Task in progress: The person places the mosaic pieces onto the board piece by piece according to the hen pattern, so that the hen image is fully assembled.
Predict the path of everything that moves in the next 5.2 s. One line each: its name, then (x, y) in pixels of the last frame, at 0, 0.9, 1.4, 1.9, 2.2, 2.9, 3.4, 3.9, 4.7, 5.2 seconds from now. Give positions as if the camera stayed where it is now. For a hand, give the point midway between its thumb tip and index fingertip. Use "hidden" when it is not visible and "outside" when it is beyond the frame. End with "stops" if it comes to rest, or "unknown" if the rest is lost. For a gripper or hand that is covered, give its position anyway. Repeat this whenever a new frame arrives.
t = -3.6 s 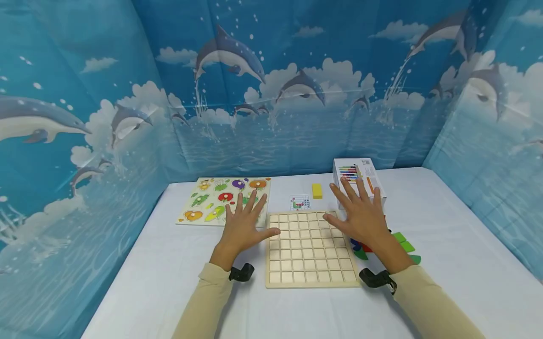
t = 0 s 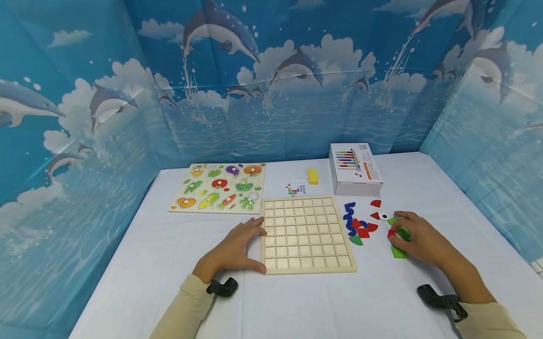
red triangle mosaic piece: (391, 234) (391, 233) (385, 229) (351, 217) (322, 206) (277, 209) (270, 220) stops
right hand: (396, 238) (398, 238) (393, 234) (359, 220) (331, 209) (288, 212) (281, 222) stops

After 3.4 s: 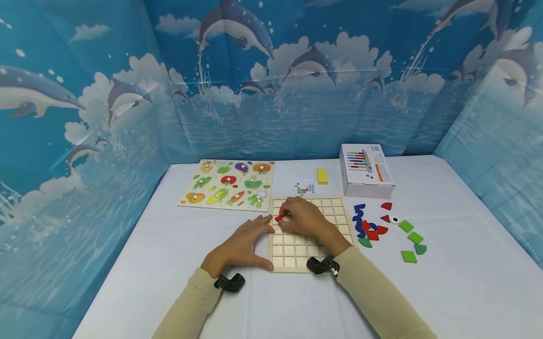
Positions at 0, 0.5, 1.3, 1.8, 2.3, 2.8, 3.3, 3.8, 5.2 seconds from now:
right hand: (289, 220) (289, 221) (288, 220) (288, 221) (288, 221) (288, 221) (301, 215) (359, 210) (396, 208)

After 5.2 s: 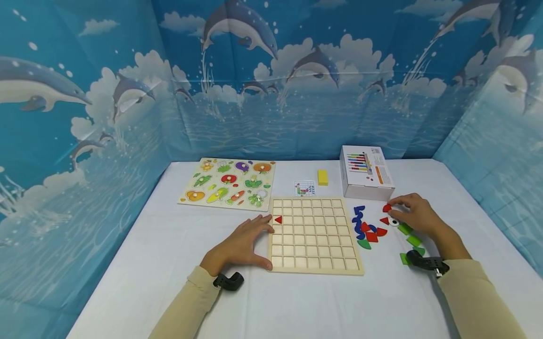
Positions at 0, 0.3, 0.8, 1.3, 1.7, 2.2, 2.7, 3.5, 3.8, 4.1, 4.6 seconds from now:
red quarter-circle mosaic piece: (387, 208) (387, 208) (386, 208) (376, 207) (351, 198) (310, 199) (288, 205) (288, 210) stops
right hand: (396, 210) (396, 210) (396, 209) (385, 208) (360, 199) (320, 200) (299, 207) stops

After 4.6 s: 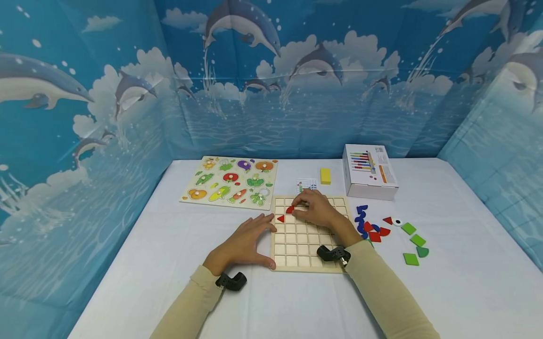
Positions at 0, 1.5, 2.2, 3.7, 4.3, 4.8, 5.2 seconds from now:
right hand: (301, 210) (345, 205) (396, 222) (401, 218) stops

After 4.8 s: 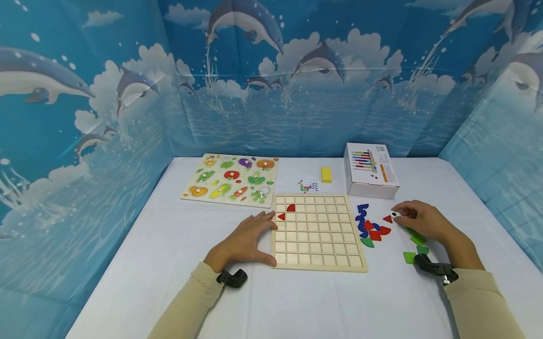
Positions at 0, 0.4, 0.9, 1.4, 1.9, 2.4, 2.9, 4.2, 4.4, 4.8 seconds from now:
white eye mosaic piece: (395, 214) (395, 214) (394, 213) (389, 206) (350, 199) (309, 206) (293, 211) (290, 216) stops
right hand: (402, 217) (402, 216) (403, 215) (396, 209) (359, 202) (320, 208) (302, 213) stops

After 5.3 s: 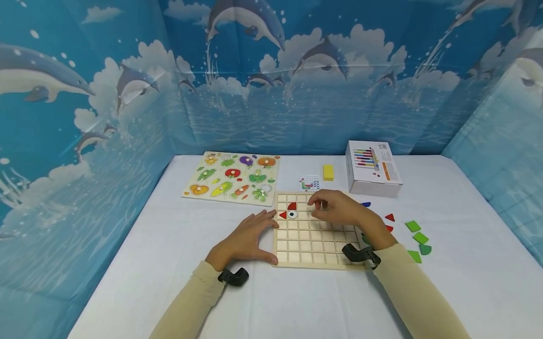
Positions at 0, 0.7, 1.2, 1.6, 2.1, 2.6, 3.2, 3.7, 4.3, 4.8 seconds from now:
green square mosaic piece: (412, 226) (412, 226) (412, 226) (412, 226) (412, 227) (410, 226) (407, 219) (392, 210) (365, 205) (330, 202)
right hand: (319, 211) (382, 213) (425, 224) (423, 226) (423, 227) (422, 227) (418, 221) (404, 213) (376, 206) (341, 204)

